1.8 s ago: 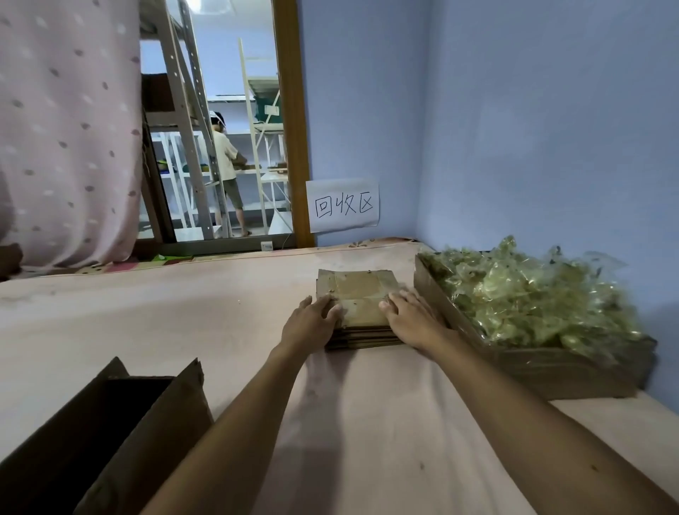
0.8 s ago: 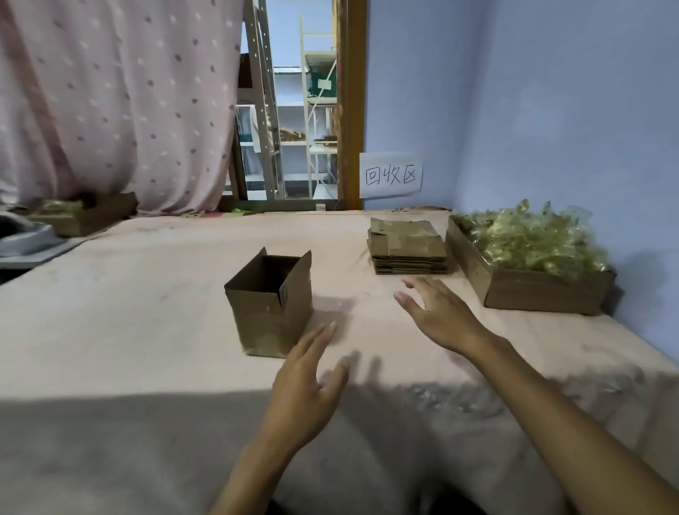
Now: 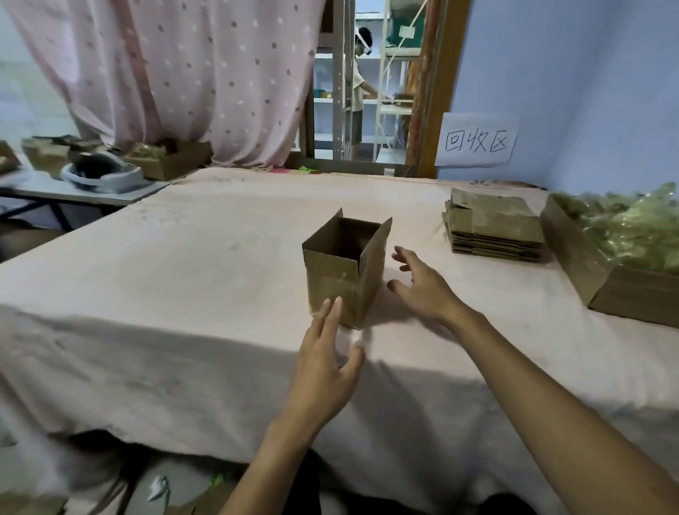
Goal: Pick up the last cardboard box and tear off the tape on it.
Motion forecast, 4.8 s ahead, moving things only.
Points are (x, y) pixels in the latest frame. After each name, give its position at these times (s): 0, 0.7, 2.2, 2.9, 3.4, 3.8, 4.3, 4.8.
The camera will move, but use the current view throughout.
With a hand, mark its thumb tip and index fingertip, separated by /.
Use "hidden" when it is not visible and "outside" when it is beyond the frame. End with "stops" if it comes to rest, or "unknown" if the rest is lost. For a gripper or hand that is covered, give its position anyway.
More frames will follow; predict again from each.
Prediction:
small brown cardboard box with clear tape: (346, 268) (361, 265) (425, 275) (426, 275) (438, 262) (436, 267) (441, 285) (449, 298)
left hand: (360, 337)/(338, 293) (354, 323)/(329, 275) (411, 283)/(388, 245) (408, 266)/(394, 252) (409, 286)/(393, 253) (405, 287)/(393, 252) (423, 321)/(400, 265) (442, 339)/(420, 257)
right hand: (390, 283)/(395, 249) (399, 286)/(404, 263) (472, 252)/(481, 255) (474, 261)/(481, 260) (474, 268)/(501, 238) (468, 282)/(490, 246) (465, 287)/(485, 259) (499, 278)/(499, 265)

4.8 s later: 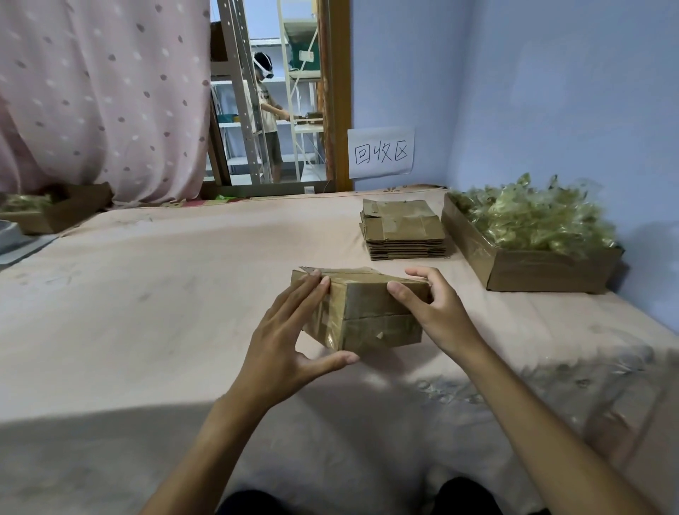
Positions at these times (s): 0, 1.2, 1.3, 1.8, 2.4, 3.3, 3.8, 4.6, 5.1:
small brown cardboard box with clear tape: (361, 310) (389, 303) (379, 300) (358, 315) (360, 312) (360, 311) stops
left hand: (355, 354)/(325, 277) (416, 346)/(409, 267) (409, 342)/(404, 265) (392, 363)/(379, 279) (389, 355)/(379, 276) (387, 349)/(377, 273) stops
right hand: (396, 285)/(401, 270) (430, 292)/(431, 283) (427, 290)/(429, 285) (399, 295)/(396, 291) (401, 289)/(403, 290) (400, 289)/(397, 291) (411, 288)/(409, 291) (406, 300)/(390, 293) (403, 298)/(402, 302)

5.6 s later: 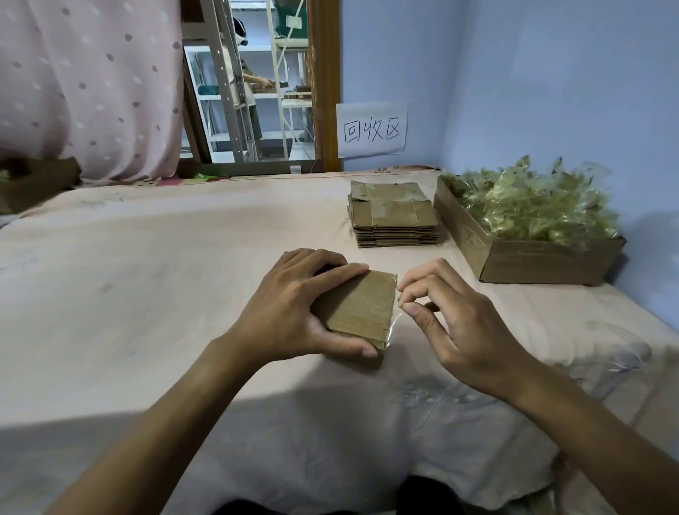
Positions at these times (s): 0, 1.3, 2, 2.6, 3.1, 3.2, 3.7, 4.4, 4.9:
small brown cardboard box with clear tape: (345, 308) (349, 306) (342, 304) (343, 304) (343, 305) (343, 305) (345, 308) (340, 304) (331, 313)
left hand: (370, 353)/(362, 267) (372, 335)/(365, 259) (369, 324)/(359, 253) (371, 325)/(362, 251) (367, 326)/(365, 252) (369, 326)/(365, 253) (366, 331)/(364, 256) (357, 326)/(353, 250) (340, 341)/(338, 258)
right hand: (409, 300)/(404, 302) (396, 327)/(396, 316) (399, 324)/(391, 310) (395, 318)/(393, 314) (398, 327)/(400, 329) (401, 330)/(404, 331) (399, 338)/(420, 329) (397, 316)/(400, 319) (378, 287)/(386, 288)

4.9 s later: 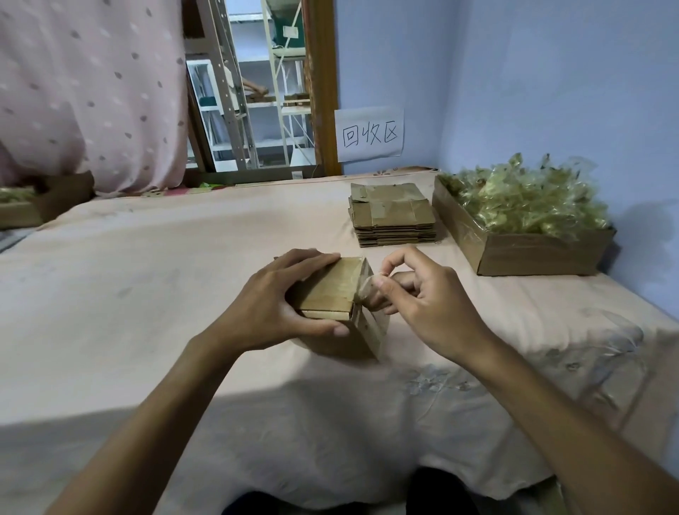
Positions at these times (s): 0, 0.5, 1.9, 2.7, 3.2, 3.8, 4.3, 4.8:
small brown cardboard box with clear tape: (334, 305) (339, 311) (344, 316) (347, 315) (335, 324) (337, 326) (331, 297) (347, 318)
left hand: (344, 329)/(339, 255) (357, 321)/(349, 260) (373, 326)/(361, 263) (366, 324)/(361, 263) (321, 311)/(343, 263) (332, 306)/(344, 269) (316, 280)/(324, 237) (332, 284)/(346, 258)
right hand: (377, 279)/(384, 280) (379, 293)/(378, 283) (387, 298)/(394, 307) (394, 285)/(395, 289) (366, 285)/(365, 285) (370, 290)/(372, 292) (351, 255)/(353, 253) (364, 272)/(363, 267)

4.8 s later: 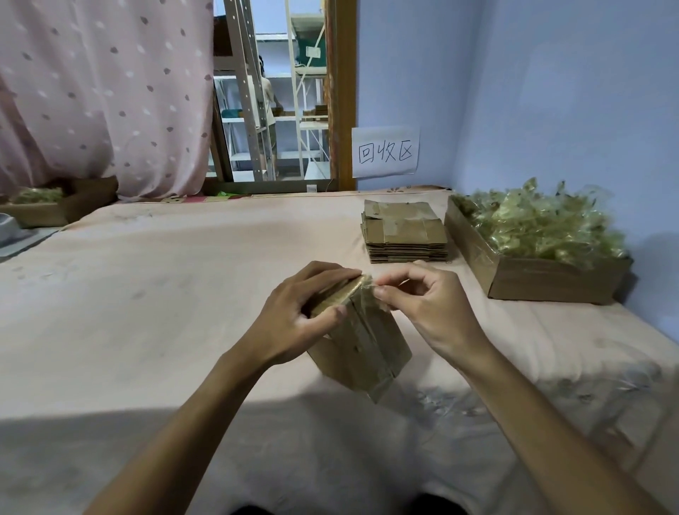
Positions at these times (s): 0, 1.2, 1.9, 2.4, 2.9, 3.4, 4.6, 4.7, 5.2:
left hand: (343, 299)/(359, 274) (342, 304)/(358, 276) (348, 320)/(360, 281) (345, 314)/(360, 281) (336, 308)/(355, 278) (342, 306)/(359, 277) stops
right hand: (375, 289)/(375, 284) (382, 288)/(388, 295) (376, 302)/(383, 317) (417, 295)/(411, 314) (412, 306)/(408, 332) (414, 293)/(405, 299) (391, 297)/(391, 297) (390, 298)/(390, 295) (371, 317)/(368, 300)

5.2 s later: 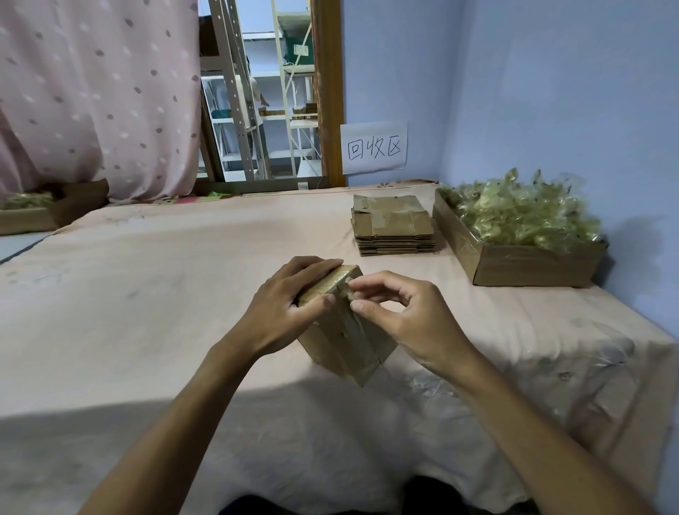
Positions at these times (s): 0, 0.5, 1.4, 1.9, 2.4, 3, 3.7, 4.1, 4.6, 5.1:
small brown cardboard box with clear tape: (345, 322) (341, 321) (294, 294) (294, 297) (289, 301) (289, 304) (289, 301) (290, 302) (299, 298) (305, 296)
left hand: (328, 289)/(340, 260) (344, 325)/(339, 264) (333, 327)/(317, 257) (319, 330)/(303, 258) (310, 334)/(297, 262) (311, 338)/(294, 266) (313, 333)/(297, 264) (314, 334)/(296, 263) (324, 330)/(306, 259) (330, 327)/(309, 259)
right hand: (355, 302)/(352, 287) (348, 292)/(360, 272) (335, 275)/(325, 256) (334, 280)/(334, 269) (320, 284)/(320, 281) (311, 283)/(312, 281) (306, 278)/(314, 278) (309, 281)/(312, 279) (324, 278)/(324, 276) (324, 279)/(324, 268)

